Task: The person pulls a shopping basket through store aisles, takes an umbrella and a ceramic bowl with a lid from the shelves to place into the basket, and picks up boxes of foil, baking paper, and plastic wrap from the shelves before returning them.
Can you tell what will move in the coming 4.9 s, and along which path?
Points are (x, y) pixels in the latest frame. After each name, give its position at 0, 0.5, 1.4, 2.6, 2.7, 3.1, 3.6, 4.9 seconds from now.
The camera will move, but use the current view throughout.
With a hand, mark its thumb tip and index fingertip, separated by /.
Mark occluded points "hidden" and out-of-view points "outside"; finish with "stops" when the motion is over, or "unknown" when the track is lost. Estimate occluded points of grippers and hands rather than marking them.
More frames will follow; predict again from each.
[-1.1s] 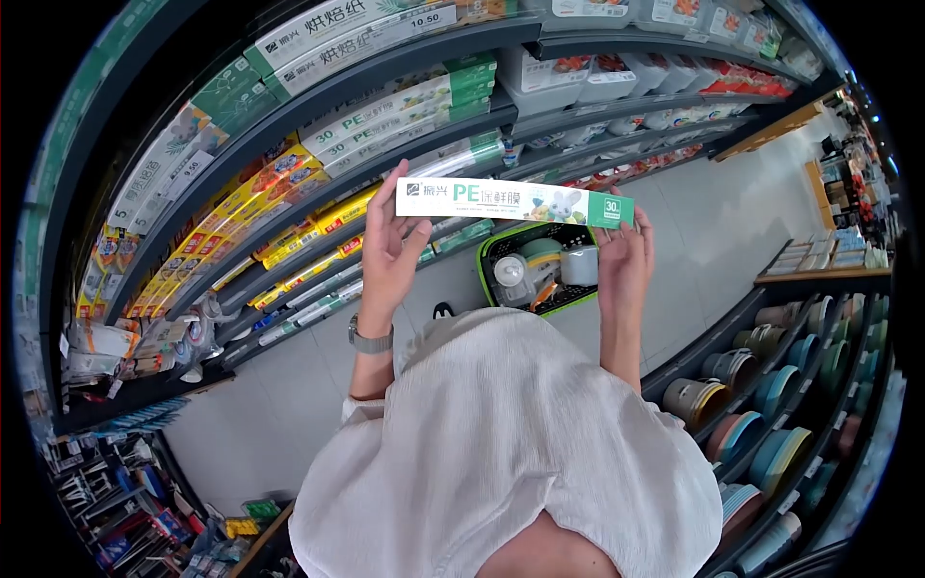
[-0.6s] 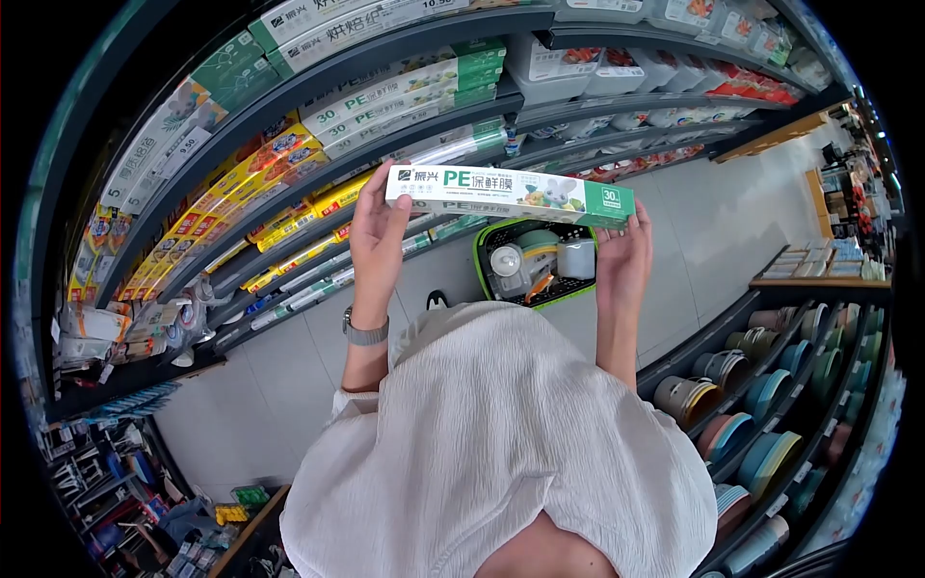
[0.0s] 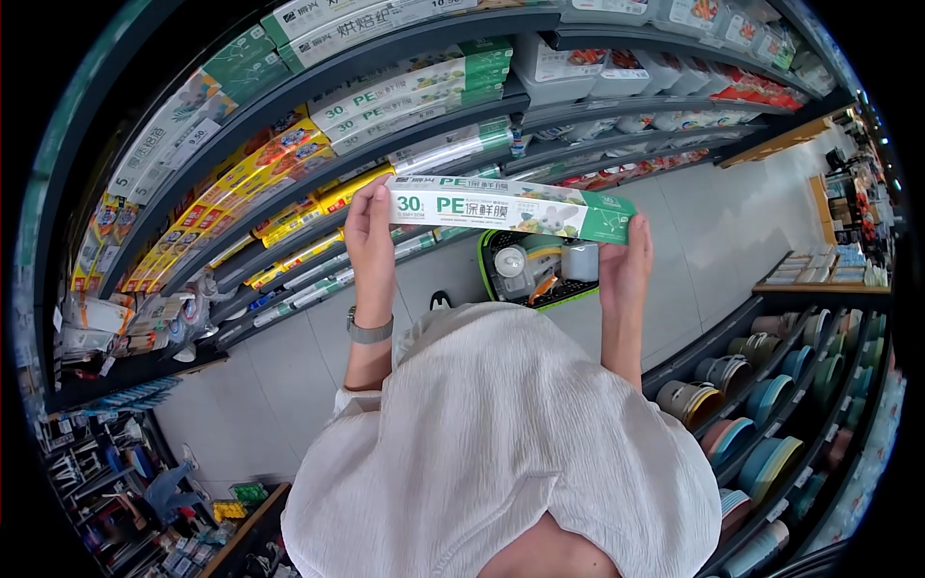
white and green PE plastic wrap box: (512, 207) (504, 198) (507, 185) (544, 178) (551, 181) (590, 189) (634, 205) (538, 155)
left hand: (378, 190)/(391, 175) (371, 191)/(380, 172) (380, 194)/(382, 176) (433, 203)/(421, 175) (442, 203)/(429, 173) (491, 193)/(480, 165) (546, 202)/(536, 180) (416, 168)/(409, 157)
right hand: (639, 218)/(623, 205) (626, 215)/(620, 194) (619, 218)/(620, 190) (649, 208)/(650, 184) (652, 210)/(653, 188) (674, 222)/(674, 202) (701, 234)/(701, 215) (645, 158)/(636, 172)

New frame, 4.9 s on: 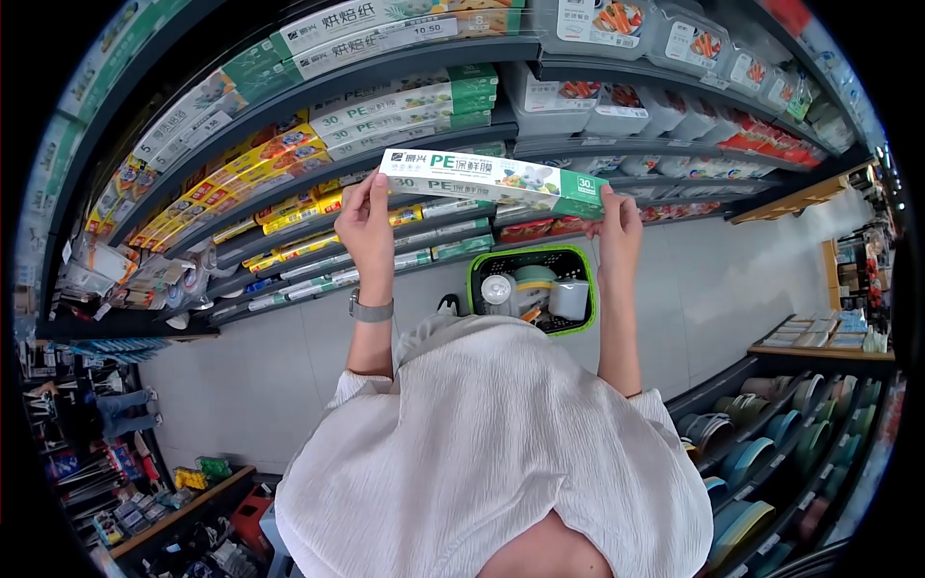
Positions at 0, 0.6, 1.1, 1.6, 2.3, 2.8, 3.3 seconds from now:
white and green PE plastic wrap box: (494, 178) (462, 179) (426, 147) (425, 121) (398, 92) (394, 98) (388, 97)
left hand: (381, 179)/(379, 169) (364, 193)/(363, 180) (342, 189)/(326, 171) (353, 176)/(323, 149) (339, 143)/(302, 118) (340, 140)/(298, 119) (330, 143)/(295, 125)
right hand: (608, 189)/(600, 203) (572, 179)/(569, 183) (540, 152)/(544, 140) (526, 141)/(545, 118) (495, 90)/(509, 67) (474, 86)/(501, 62) (474, 97)/(508, 69)

